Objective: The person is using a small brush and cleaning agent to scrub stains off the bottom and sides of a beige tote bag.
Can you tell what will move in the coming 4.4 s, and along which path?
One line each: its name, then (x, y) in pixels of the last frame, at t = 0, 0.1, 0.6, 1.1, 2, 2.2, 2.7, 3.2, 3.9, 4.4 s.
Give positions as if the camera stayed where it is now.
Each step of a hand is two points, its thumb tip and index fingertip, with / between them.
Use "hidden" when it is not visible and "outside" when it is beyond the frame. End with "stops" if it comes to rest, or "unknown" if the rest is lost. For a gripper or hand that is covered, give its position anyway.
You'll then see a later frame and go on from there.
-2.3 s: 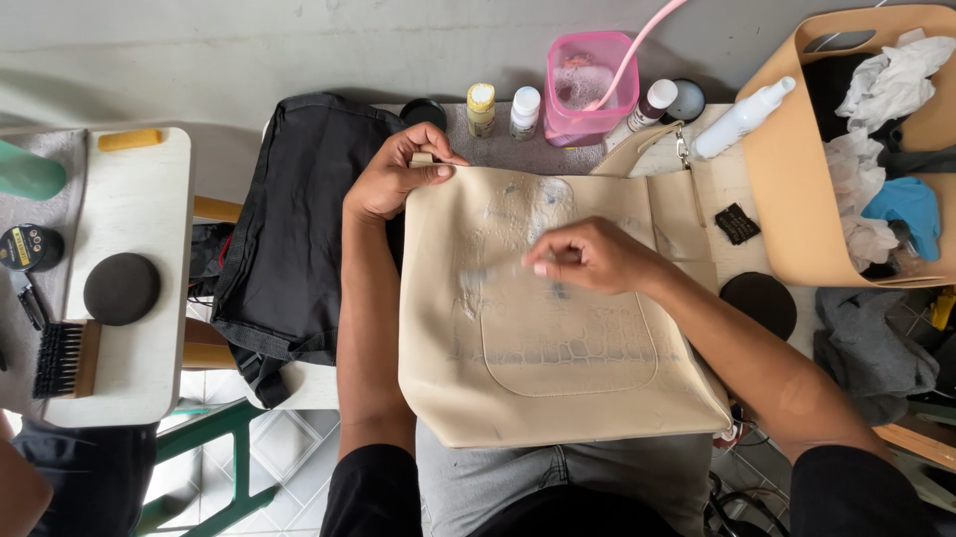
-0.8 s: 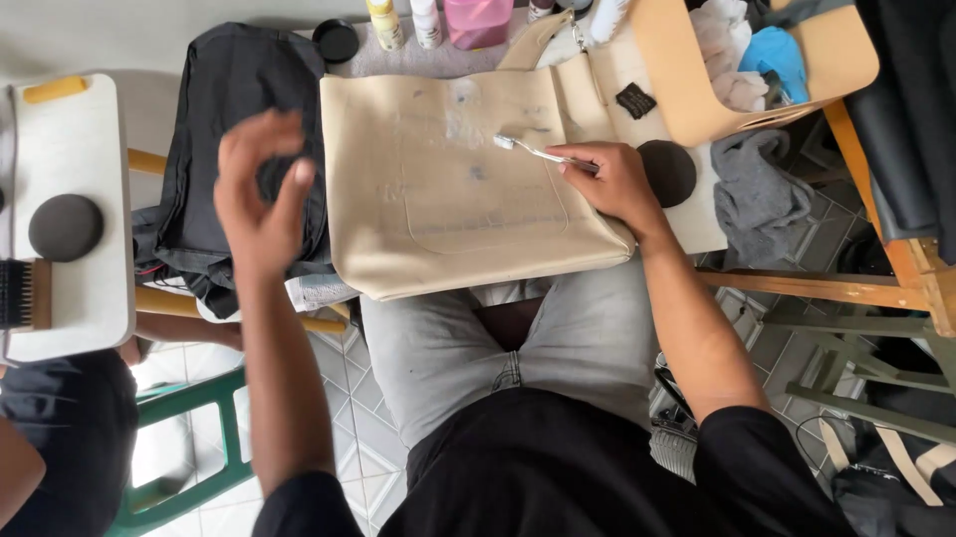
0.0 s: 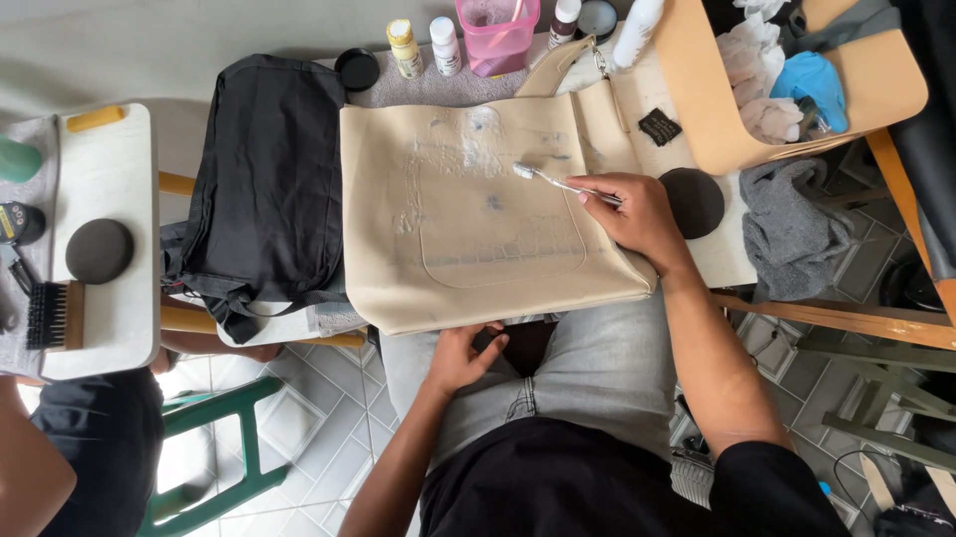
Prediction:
white toothbrush: (566, 185) (567, 184) (565, 185) (564, 184) (565, 185) (565, 185) (566, 185) (565, 191) (560, 264) (536, 289)
left hand: (506, 340)/(499, 328) (503, 338)/(499, 328) (487, 326)/(485, 311) (483, 327)/(478, 302) (482, 324)/(479, 321) (484, 325)/(481, 323) (486, 318)/(508, 314) (473, 319)/(468, 294) (478, 327)/(492, 294) (497, 368)/(481, 320)
right hand: (583, 195)/(568, 183) (583, 194)/(568, 182) (582, 195)/(568, 181) (580, 194)/(565, 182) (580, 195)/(566, 182) (580, 196)/(566, 183) (581, 194)/(566, 183) (581, 199)/(568, 188) (566, 287)/(557, 285) (552, 306)/(536, 301)

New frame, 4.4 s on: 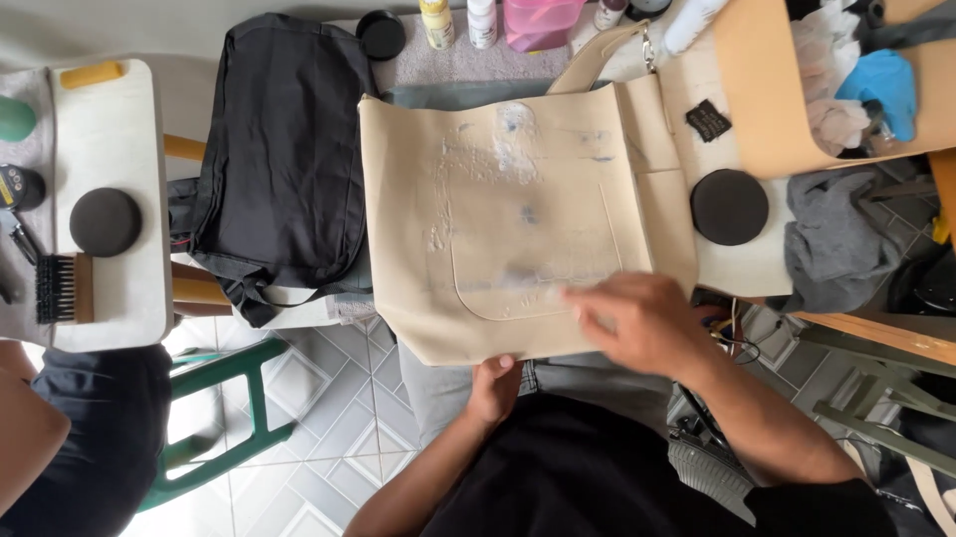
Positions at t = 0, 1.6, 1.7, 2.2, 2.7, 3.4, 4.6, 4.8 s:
beige tote bag: (523, 224) (531, 239) (530, 240) (538, 233) stops
white toothbrush: (568, 292) hidden hidden (495, 312) (492, 304) (492, 298) (471, 321) (477, 329)
left hand: (514, 359)/(499, 309) (463, 370)/(476, 330) (455, 367)/(467, 323) (473, 358)/(449, 323) (483, 357)/(446, 318) (487, 359)/(442, 316) (486, 357)/(418, 313) (493, 358)/(416, 313)
right hand: (584, 311)/(567, 306) outside outside (519, 331)/(485, 312) (514, 319)/(477, 301) (516, 305)/(500, 299) (492, 320)/(481, 320) (498, 328)/(484, 325)

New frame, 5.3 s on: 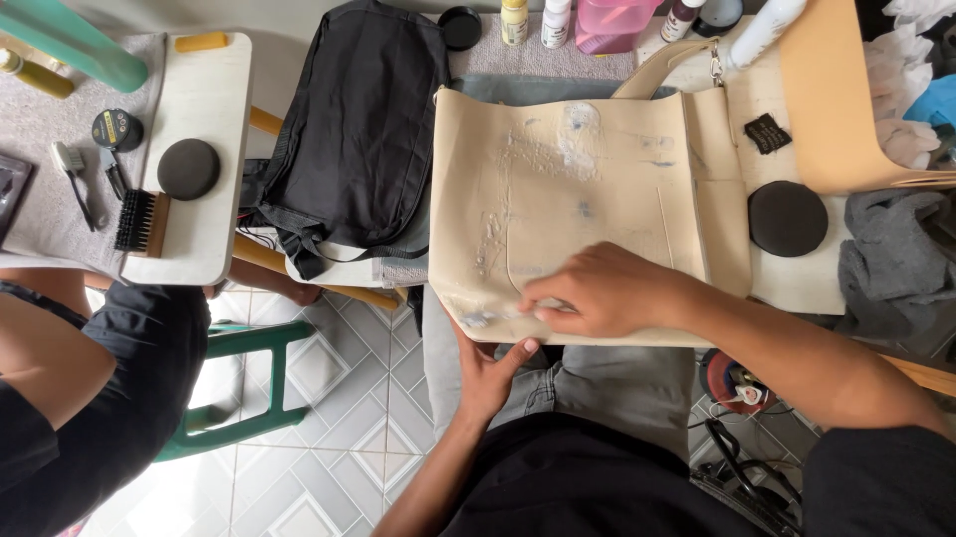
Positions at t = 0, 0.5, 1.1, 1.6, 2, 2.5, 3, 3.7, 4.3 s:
white toothbrush: (524, 309) (508, 304) (483, 254) (502, 250) (488, 225) (533, 227) (557, 235) (560, 280) (545, 320)
left hand: (540, 341)/(451, 282) (537, 340)/(455, 283) (540, 337)/(442, 280) (534, 348)/(418, 271) (536, 346)/(417, 270) (537, 347)/(418, 272) (541, 346)/(422, 273) (541, 346)/(422, 278) (535, 350)/(419, 282)
right hand: (547, 317)/(534, 318) (530, 309)/(518, 308) (507, 258)/(500, 261) (515, 255)/(499, 260) (509, 233)/(503, 234) (555, 237)/(545, 236) (573, 250)/(572, 251) (579, 289)/(567, 286) (562, 323)/(564, 341)

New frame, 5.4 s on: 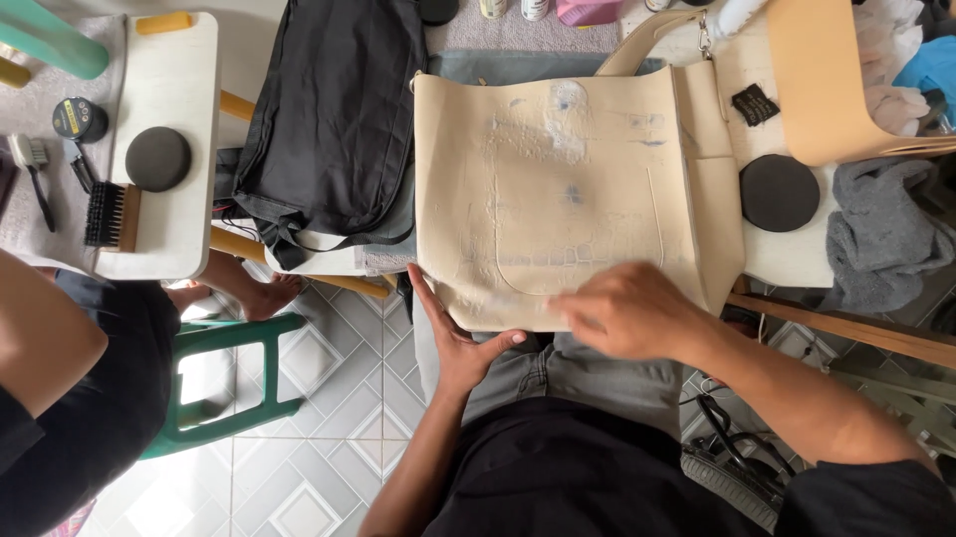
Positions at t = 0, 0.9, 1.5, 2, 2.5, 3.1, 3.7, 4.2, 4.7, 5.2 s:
white toothbrush: (550, 303) (568, 317) (603, 278) (556, 227) (559, 204) (564, 173) (521, 237) (553, 223) (551, 197) (521, 202)
right hand: (568, 317)/(563, 319) (586, 328)/(578, 336) (620, 298)/(614, 304) (571, 244)/(561, 233) outside (579, 172)/(559, 163) (541, 236)/(535, 238) (577, 228)/(570, 229) (568, 204)/(559, 210) (538, 207)/(525, 208)

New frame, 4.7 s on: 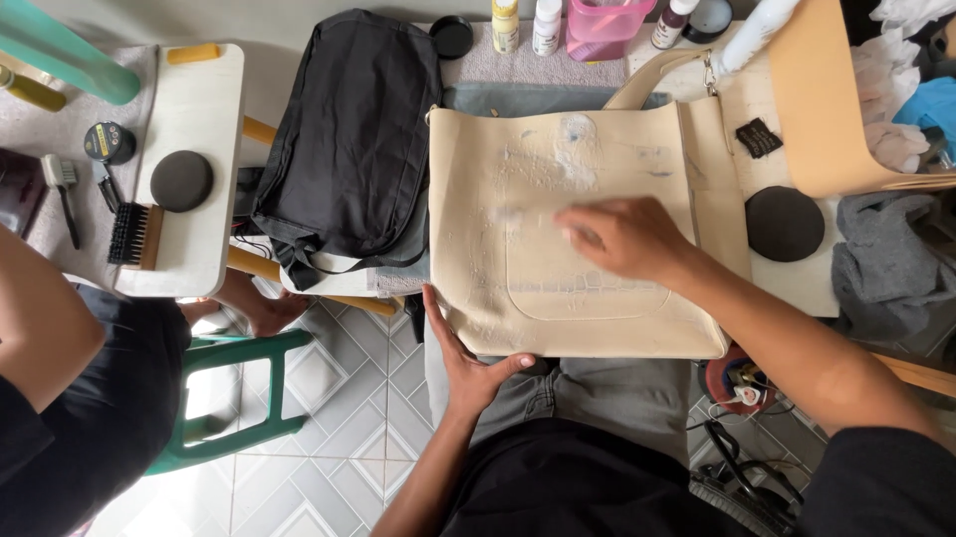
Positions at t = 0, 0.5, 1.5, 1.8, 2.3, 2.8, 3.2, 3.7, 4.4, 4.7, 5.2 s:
white toothbrush: (556, 222) (526, 227) (531, 228) (525, 231) (507, 242) (495, 230) (508, 237) (531, 254) (560, 224) (570, 292) (581, 273)
right hand: (572, 230)/(563, 235) (543, 231)/(530, 232) (556, 230)/(548, 226) (540, 233)/(530, 230) (519, 239)/(503, 240) (503, 224)/(490, 229) (524, 231)/(516, 232) (548, 254)/(535, 250) (582, 237)/(573, 233) (589, 277)/(580, 282) (604, 269)/(591, 268)

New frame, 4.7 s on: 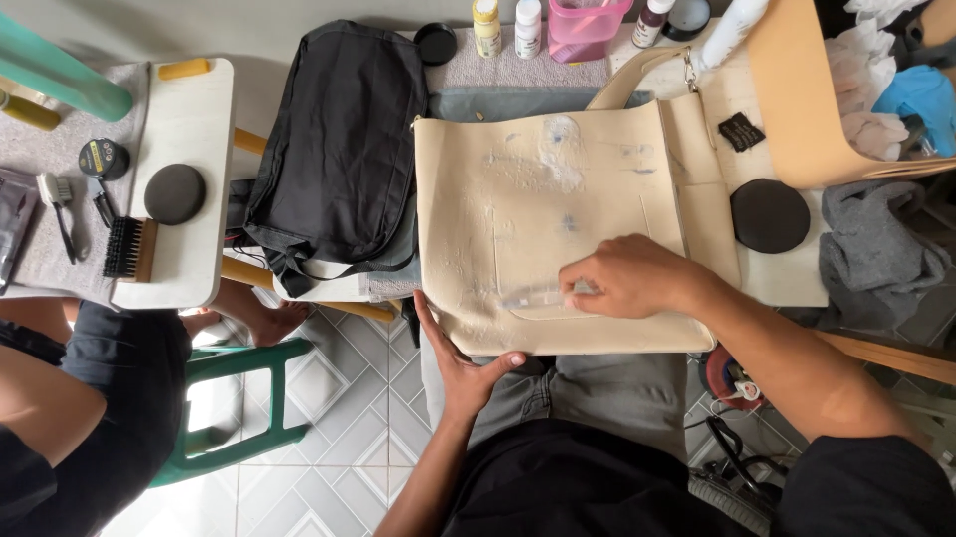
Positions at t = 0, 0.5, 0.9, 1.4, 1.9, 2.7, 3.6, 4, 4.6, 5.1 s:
white toothbrush: (560, 292) (570, 273) outside (648, 40) (572, 332) (584, 309) (554, 342) (561, 292) (667, 179) outside
left hand: (530, 358)/(410, 293) (530, 359)/(411, 292) (518, 360)/(413, 297) (507, 360)/(473, 314) (518, 369)/(512, 321) (531, 367)/(521, 329) (534, 367)/(523, 332) (531, 364)/(520, 330) (534, 366)/(525, 331) (549, 370)/(543, 337)
right hand: (578, 278)/(570, 282) (592, 269)/(580, 269) outside/(650, 10) (668, 68)/(656, 77) (596, 334)/(577, 328) (594, 327)/(574, 320) (575, 340)/(564, 341) (574, 319)/(556, 316) (678, 204)/(664, 184) outside

